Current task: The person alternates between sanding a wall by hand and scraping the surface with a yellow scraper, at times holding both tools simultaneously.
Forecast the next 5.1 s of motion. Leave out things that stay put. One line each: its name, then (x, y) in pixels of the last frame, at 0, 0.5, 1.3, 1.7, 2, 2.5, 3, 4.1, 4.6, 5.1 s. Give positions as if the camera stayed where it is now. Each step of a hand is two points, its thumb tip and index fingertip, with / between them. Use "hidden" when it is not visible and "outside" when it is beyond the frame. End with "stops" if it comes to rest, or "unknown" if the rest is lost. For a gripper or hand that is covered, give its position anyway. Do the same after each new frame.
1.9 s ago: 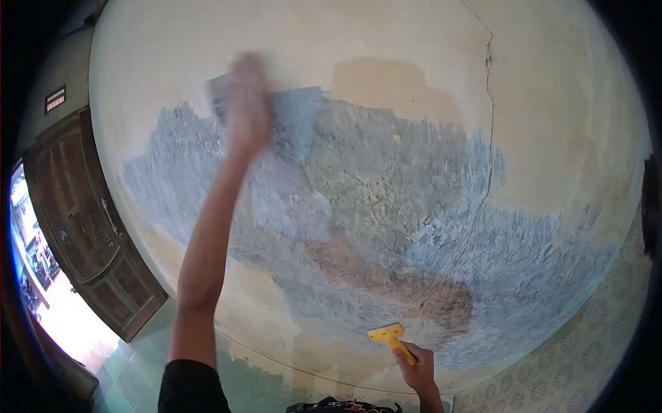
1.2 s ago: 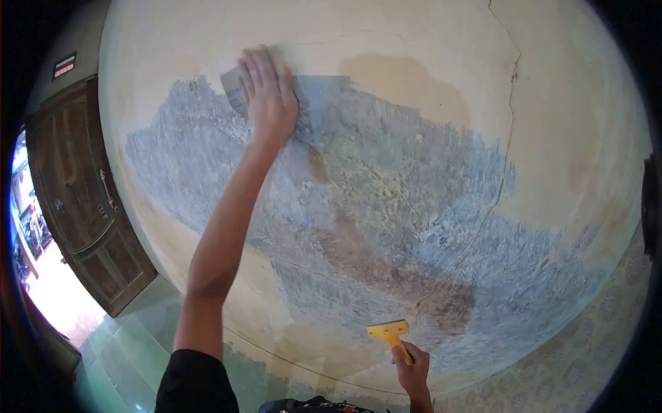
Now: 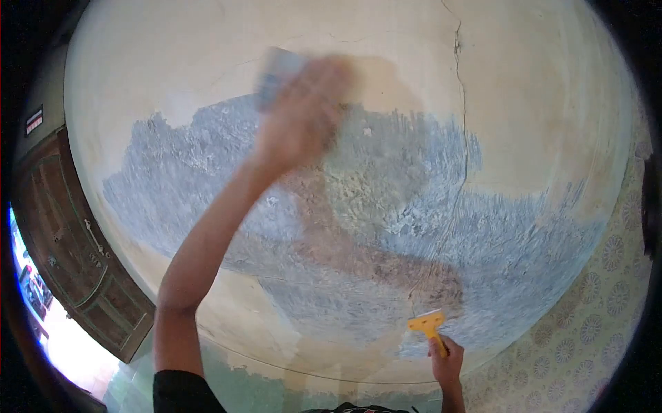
yellow scraper: (430, 329) (434, 324) (404, 328) (355, 333) (303, 350) (240, 351) (200, 360) (243, 138) (196, 132) (205, 140)
folded gray sandpaper sheet: (293, 88) (317, 100) (324, 129) (317, 271) (261, 339) (204, 351) (193, 366) (189, 157) (174, 157) (183, 147)
left hand: (349, 137)/(364, 103) (357, 129)/(375, 98) (356, 152)/(373, 118) (303, 265)/(327, 260) (242, 329)/(262, 320) (194, 353)/(210, 338) (192, 365)/(203, 351) (203, 176)/(193, 133) (190, 171)/(186, 133) (193, 164)/(196, 133)
right hand: (433, 340)/(432, 339) (435, 335)/(430, 338) (407, 340)/(403, 345) (358, 345)/(353, 347) (303, 367)/(304, 361) (232, 369)/(237, 360) (199, 373)/(204, 366) (251, 149)/(258, 129) (190, 140)/(199, 149) (207, 136)/(212, 141)

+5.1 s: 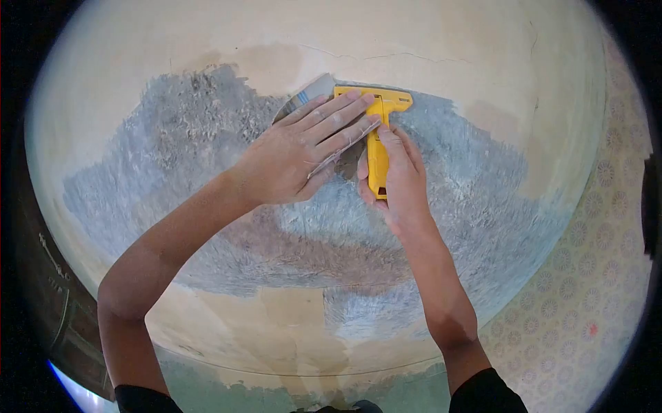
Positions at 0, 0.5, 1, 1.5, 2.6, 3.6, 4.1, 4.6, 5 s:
left hand: (329, 155)/(373, 115) (319, 160)/(366, 111) (328, 163)/(367, 110) (320, 162)/(367, 111) stops
right hand: (388, 124)/(370, 130) (408, 128)/(381, 123) (432, 128)/(383, 152) (441, 130)/(380, 160) (441, 132)/(379, 162) (443, 129)/(379, 155) (445, 124)/(378, 150) (445, 128)/(378, 153) (445, 131)/(376, 155)

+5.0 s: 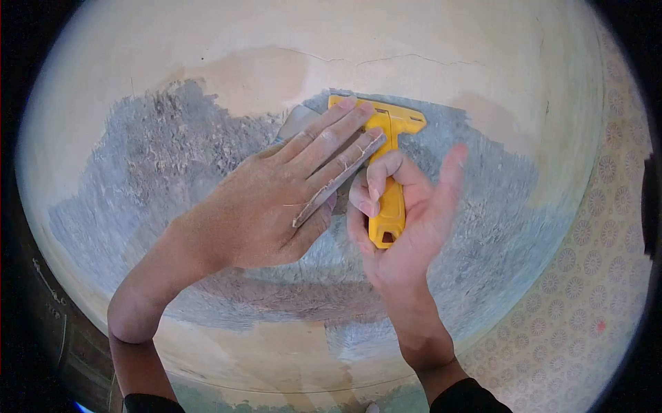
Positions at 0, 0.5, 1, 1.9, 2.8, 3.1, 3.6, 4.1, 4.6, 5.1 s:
left hand: (312, 204)/(371, 133) (316, 202)/(374, 132) (315, 203)/(370, 134) (318, 198)/(369, 126) (310, 201)/(373, 130) (309, 195)/(372, 124) (306, 191)/(373, 123) (314, 199)/(378, 132) (324, 196)/(381, 132) (324, 192)/(381, 127)
right hand: (470, 156)/(386, 194) (470, 153)/(390, 198) (465, 153)/(383, 201) (460, 141)/(380, 188) (463, 142)/(386, 192) (458, 135)/(378, 182) (449, 135)/(372, 185) (460, 149)/(386, 192) (465, 150)/(392, 191) (469, 144)/(396, 188)

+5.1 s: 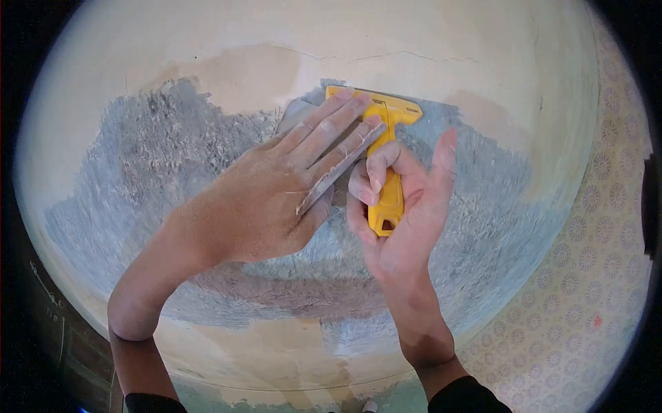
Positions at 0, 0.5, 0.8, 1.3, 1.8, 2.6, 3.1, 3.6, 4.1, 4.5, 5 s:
yellow scraper: (386, 139) (389, 140) (391, 139) (385, 136) (382, 137) (384, 128) (387, 127) (389, 126) (394, 130) (392, 122) (390, 119)
folded gray sandpaper sheet: (322, 148) (321, 148) (324, 149) (318, 143) (316, 144) (316, 137) (319, 135) (321, 134) (326, 139) (325, 133) (325, 130)
left hand: (317, 188)/(373, 123) (321, 191)/(379, 124) (324, 194)/(378, 124) (318, 188)/(372, 121) (319, 188)/(371, 121) (325, 182)/(375, 114) (324, 178)/(376, 111) (331, 180)/(381, 112) (334, 183)/(384, 115) (331, 178)/(380, 108) (331, 175)/(378, 105)
right hand: (461, 140)/(387, 184) (463, 136)/(390, 185) (463, 134)/(392, 183) (456, 133)/(383, 182) (453, 135)/(380, 183) (478, 125)/(392, 167) (476, 121)/(389, 168) (468, 118)/(387, 165) (476, 124)/(399, 174) (477, 120)/(400, 163) (467, 118)/(392, 163)

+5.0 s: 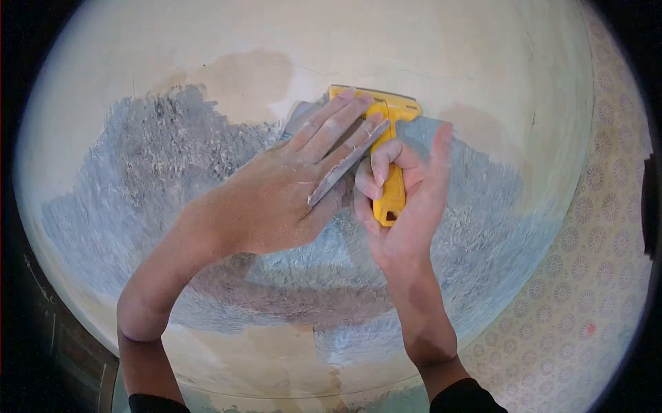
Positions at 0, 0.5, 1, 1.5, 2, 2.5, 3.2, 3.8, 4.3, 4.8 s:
right hand: (459, 134)/(388, 176) (467, 131)/(390, 169) (470, 131)/(394, 171) (467, 126)/(394, 171) (472, 121)/(398, 165) (472, 120)/(397, 167) (460, 119)/(389, 169) (462, 132)/(389, 185) (449, 129)/(379, 181) (460, 132)/(388, 183)

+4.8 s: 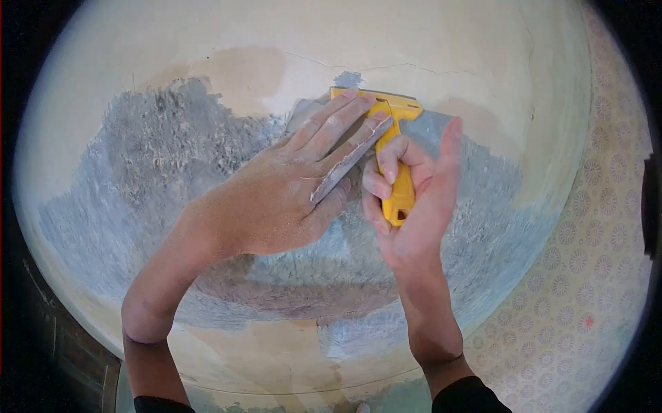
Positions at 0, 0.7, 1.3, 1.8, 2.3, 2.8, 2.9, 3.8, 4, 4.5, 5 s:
yellow scraper: (391, 135) (391, 130) (386, 131) (384, 127) (389, 127) (395, 129) (395, 118) (404, 126) (409, 132) (415, 151) (381, 387)
folded gray sandpaper sheet: (330, 141) (326, 137) (324, 133) (324, 128) (329, 128) (335, 131) (333, 123) (346, 128) (351, 133) (355, 158) (291, 412)
left hand: (337, 187)/(382, 120) (337, 182)/(379, 114) (334, 177)/(377, 116) (332, 172)/(379, 109) (336, 171)/(376, 109) (342, 174)/(385, 110) (342, 166)/(385, 100) (355, 167)/(392, 105) (359, 175)/(402, 114) (364, 194)/(406, 134) (302, 383)/(303, 369)
right hand: (467, 127)/(399, 175) (467, 120)/(392, 172) (449, 124)/(383, 176) (452, 118)/(383, 169) (457, 119)/(385, 170) (461, 119)/(391, 167) (465, 106)/(393, 152) (466, 115)/(399, 162) (476, 121)/(410, 169) (465, 148)/(407, 200) (374, 400)/(373, 392)

